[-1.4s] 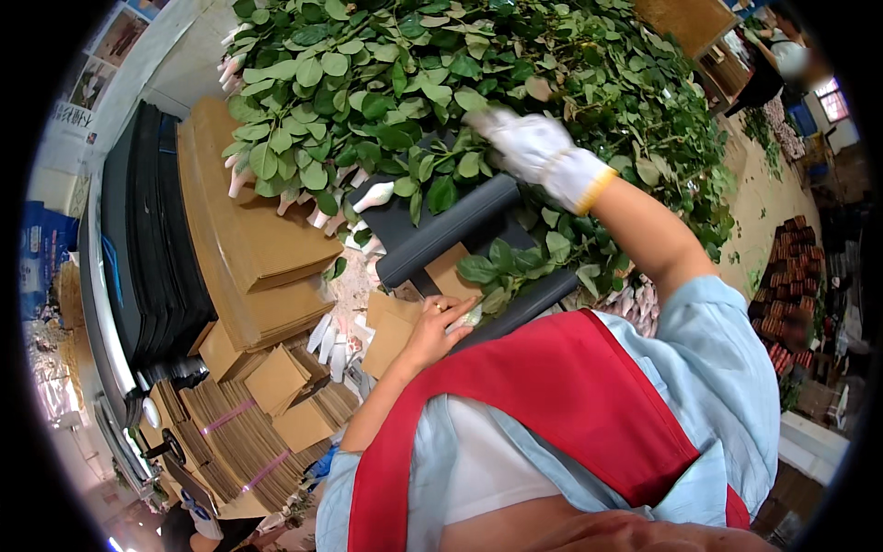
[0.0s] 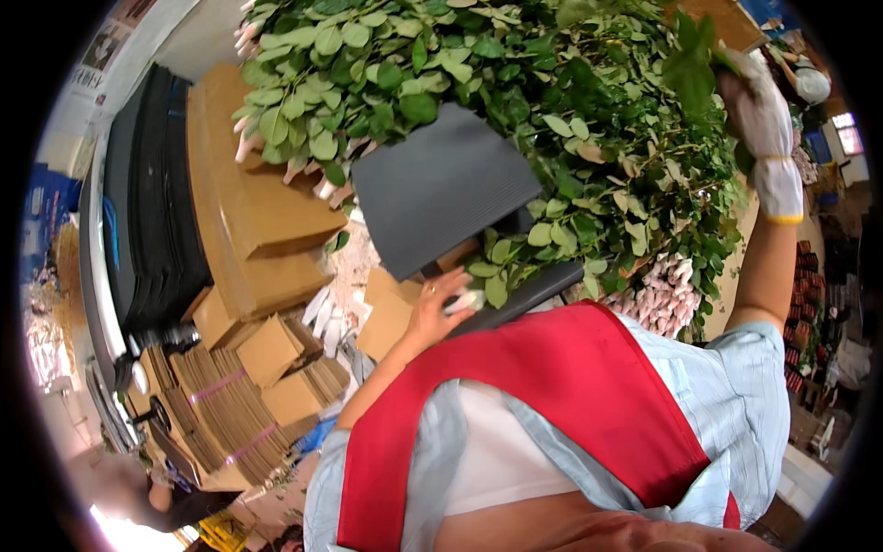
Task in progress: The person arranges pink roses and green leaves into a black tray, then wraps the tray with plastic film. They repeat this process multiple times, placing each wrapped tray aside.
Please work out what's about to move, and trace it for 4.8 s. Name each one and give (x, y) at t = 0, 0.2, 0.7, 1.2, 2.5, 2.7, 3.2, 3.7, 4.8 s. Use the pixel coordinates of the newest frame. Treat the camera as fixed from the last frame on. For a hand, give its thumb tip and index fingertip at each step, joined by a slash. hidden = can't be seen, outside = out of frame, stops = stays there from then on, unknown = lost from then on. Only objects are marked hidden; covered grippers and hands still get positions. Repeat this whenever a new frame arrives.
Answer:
dark corrugated wrapping sheet: (476, 228) (476, 228) (476, 228) (476, 228) (474, 234) (471, 257) (473, 240) stops
pink rose with leafy stem: (690, 62) (518, 250) (521, 240) (514, 252) stops
left hand: (471, 310)/(466, 281) (469, 306)/(460, 280) (469, 300)/(462, 273) (462, 289)/(465, 255) (470, 275)/(464, 245) (469, 274)/(463, 244) (474, 284)/(466, 251) (478, 286)/(469, 253) (484, 307)/(464, 258)
right hand: (729, 72)/(723, 50) (603, 196)/(589, 187) (609, 191)/(602, 187) (579, 201)/(562, 174) (478, 212)/(462, 188) (466, 216)/(455, 186) (536, 255)/(509, 251) (556, 233)/(559, 224) (577, 91)/(567, 79)

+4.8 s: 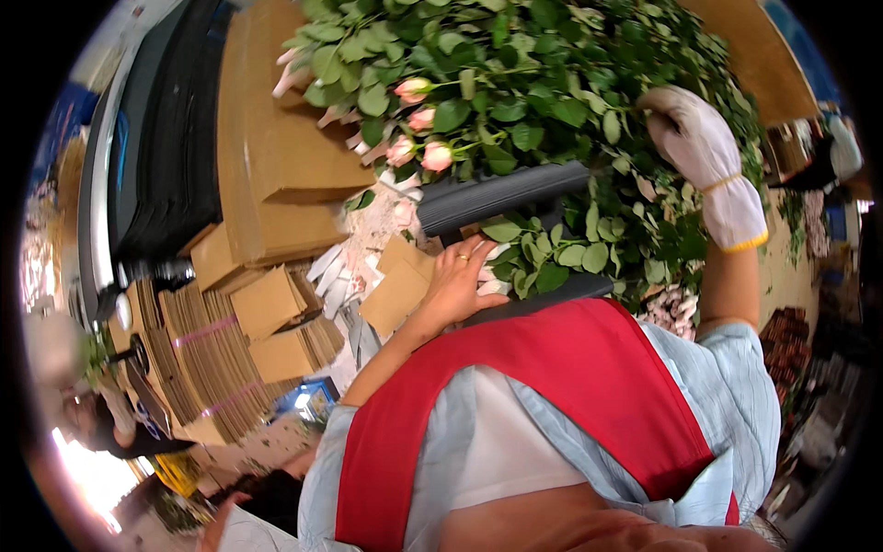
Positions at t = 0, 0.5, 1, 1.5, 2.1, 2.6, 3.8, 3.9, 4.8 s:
long-stemmed pink rose: hidden hidden hidden hidden hidden hidden (575, 219) (551, 222) (503, 222)
left hand: (501, 297)/(492, 244) (501, 283)/(498, 246) (484, 280)/(480, 246) (487, 286)/(485, 251) (494, 285)/(489, 249) (487, 284)/(485, 247) (480, 268)/(470, 236) (493, 269)/(484, 234) (474, 229)/(459, 237)
right hand: (654, 114)/(646, 99) outside outside outside outside outside (703, 170)/(682, 135) (650, 207)/(631, 180) (540, 276)/(503, 235)

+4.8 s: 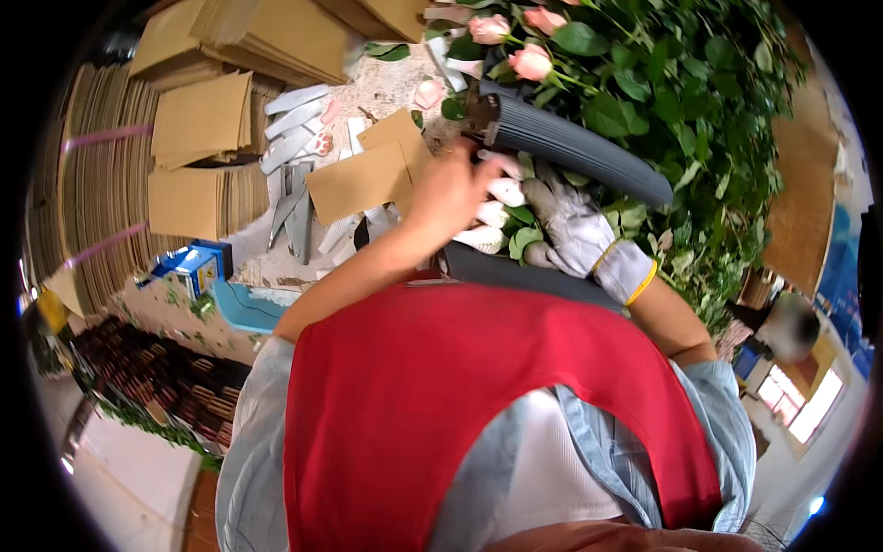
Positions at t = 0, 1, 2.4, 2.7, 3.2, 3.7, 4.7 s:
long-stemmed pink rose: (531, 172) (522, 192) (537, 197) (527, 196) (532, 215) (536, 216) (546, 217)
left hand: (499, 160)/(469, 158) (395, 162)/(391, 150) (475, 250)/(490, 213) (476, 250)/(495, 211) (486, 233)/(510, 211) (482, 215)/(500, 192) (498, 208)/(507, 177)
right hand: (534, 249)/(522, 185) (533, 241)/(520, 184) (577, 223)/(569, 190) (525, 206)/(532, 195) (542, 185)/(551, 178) (539, 196)/(552, 182) (563, 196)/(547, 167)

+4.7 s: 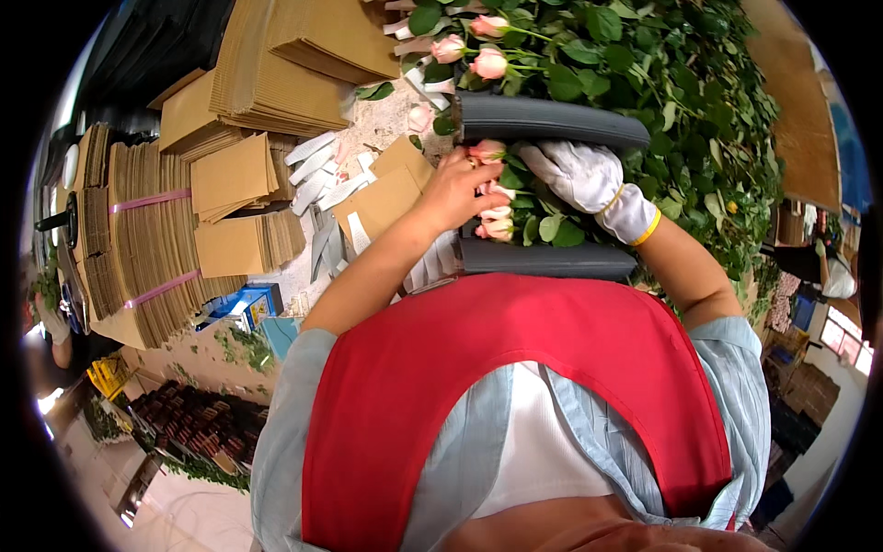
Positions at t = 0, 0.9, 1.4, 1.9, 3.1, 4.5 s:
dark corrugated wrapping sheet: (549, 186) (549, 186) (549, 186) (549, 186) (564, 188) (551, 167)
long-stemmed pink rose: (541, 193) (538, 179) (538, 183) (519, 188) hidden hidden
small brown cardboard card: (377, 210) (377, 210) (377, 210) (377, 210) (377, 210) (520, 185)
left hand: (502, 201)/(502, 171) (469, 200)/(463, 166) (494, 223)/(494, 186) (495, 224)/(488, 187) (471, 203)/(478, 184) (464, 256)/(484, 238)
right hand: (550, 170)/(526, 149) (636, 175)/(609, 143) (629, 140)/(619, 102) (512, 169)/(516, 166) (546, 210)/(516, 179) (545, 210)/(556, 218)

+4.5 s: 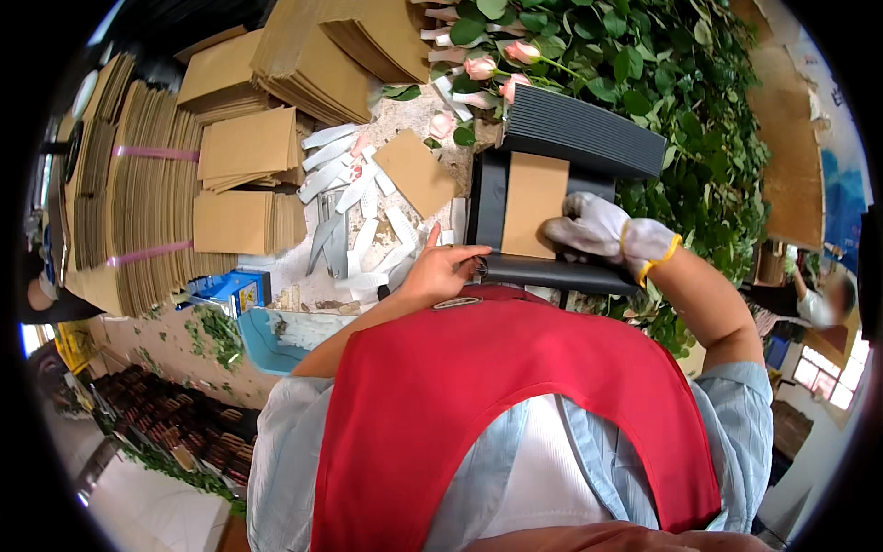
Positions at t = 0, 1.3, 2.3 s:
dark corrugated wrapping sheet: (566, 193) (536, 211) (551, 190)
small brown cardboard card: (534, 206) (508, 203) (518, 194)
peach-pink rose with leaves: hidden (635, 157) (563, 241)
peach-pink rose with leaves: (568, 72) (676, 131) (600, 79)
left hand: (466, 267)/(488, 252) (492, 224)/(505, 223) (496, 258)/(507, 244)
right hand: (556, 232)/(564, 242) (769, 244)/(776, 220) (693, 91)/(692, 69)

